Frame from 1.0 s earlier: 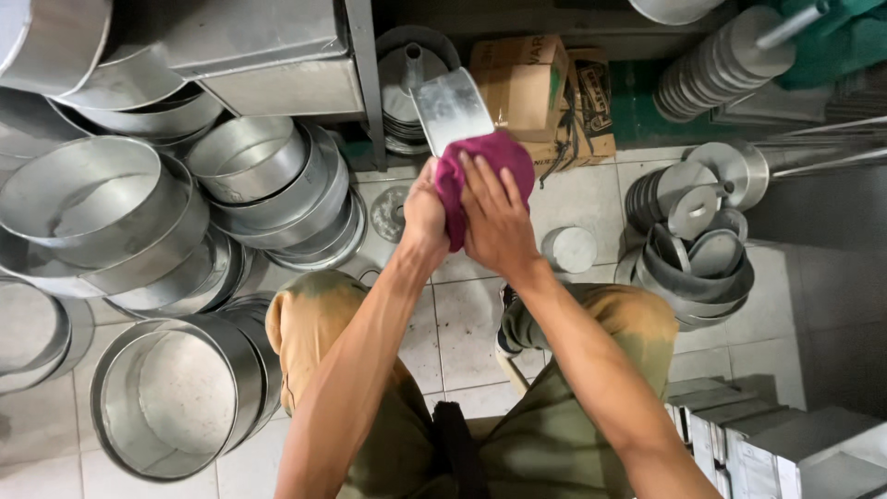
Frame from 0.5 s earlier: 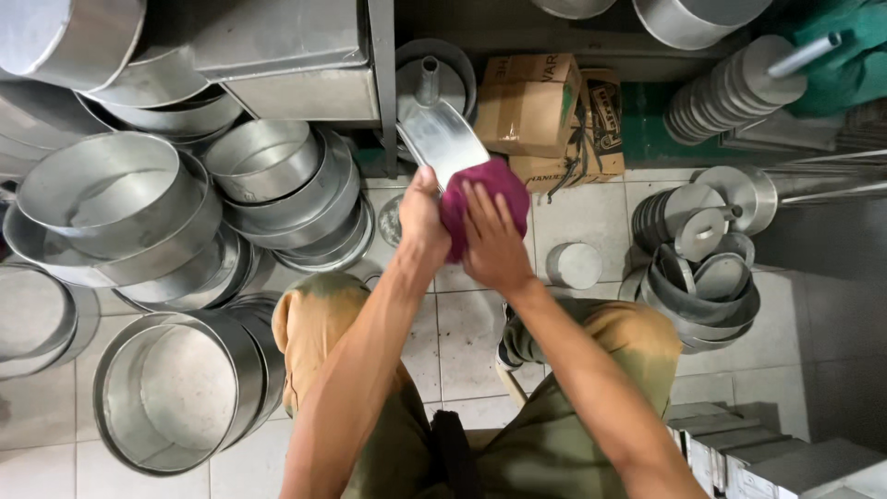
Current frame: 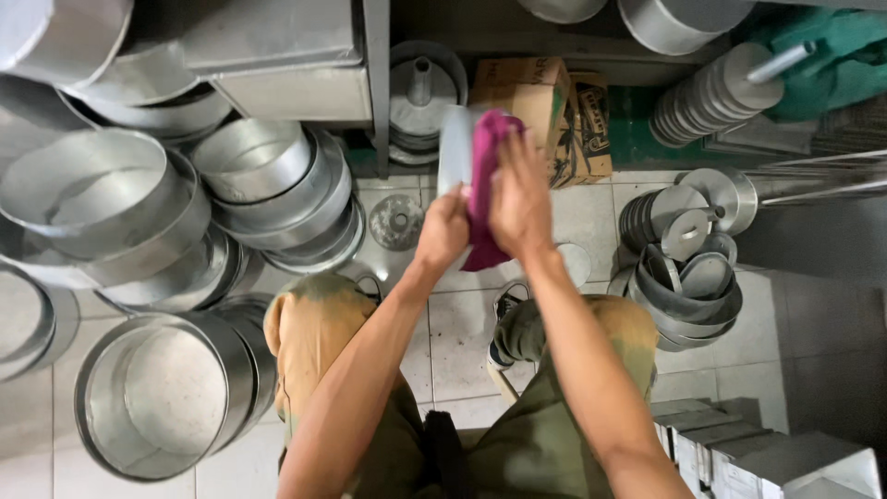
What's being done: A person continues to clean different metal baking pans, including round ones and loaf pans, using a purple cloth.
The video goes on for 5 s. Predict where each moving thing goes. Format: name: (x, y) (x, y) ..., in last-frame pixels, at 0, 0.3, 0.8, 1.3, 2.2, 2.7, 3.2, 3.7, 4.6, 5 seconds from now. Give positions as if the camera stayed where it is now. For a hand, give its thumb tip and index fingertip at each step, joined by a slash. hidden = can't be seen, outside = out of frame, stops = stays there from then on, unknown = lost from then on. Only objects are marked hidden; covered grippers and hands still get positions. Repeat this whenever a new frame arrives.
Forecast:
round metal baking pan: (467, 173) (445, 227) (468, 213) (481, 188) (500, 201) (481, 176) (469, 187) (454, 170) (459, 176) (466, 215)
purple cloth: (491, 187) (478, 203) (487, 202) (500, 186) (542, 241) (483, 176) (468, 194) (482, 196) (490, 193) (502, 187)
left hand: (473, 191)/(488, 196) (463, 206)/(462, 219) (504, 242)/(512, 207) (520, 241)/(515, 184) (514, 261)/(492, 259) (486, 198)/(486, 200) (414, 171)/(471, 166) (429, 148)/(478, 163) (438, 170)/(471, 172) (493, 213)/(498, 208)
right hand: (497, 184)/(496, 150) (469, 210)/(455, 177) (482, 201)/(499, 211) (525, 184)/(519, 221) (506, 218)/(508, 221) (484, 223)/(492, 186) (483, 220)/(479, 193) (517, 225)/(501, 210) (485, 240)/(477, 216) (487, 196)/(481, 168)

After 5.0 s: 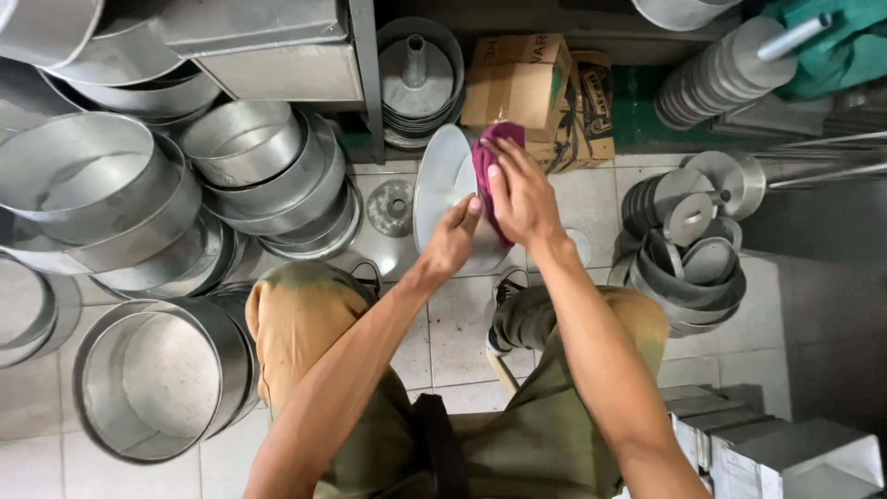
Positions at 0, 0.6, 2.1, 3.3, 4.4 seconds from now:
round metal baking pan: (462, 198) (477, 150) (477, 209) (517, 145) (484, 202)
purple cloth: (498, 169) (493, 160) (516, 177) hidden (545, 180)
left hand: (488, 197)/(494, 192) (458, 154)/(465, 193) (484, 196)/(460, 215) (383, 127)/(427, 140) (463, 175)/(434, 203)
right hand: (482, 179)/(477, 150) (466, 205)/(468, 165) (495, 194)/(491, 160) (600, 151)/(585, 142) (544, 161)/(535, 149)

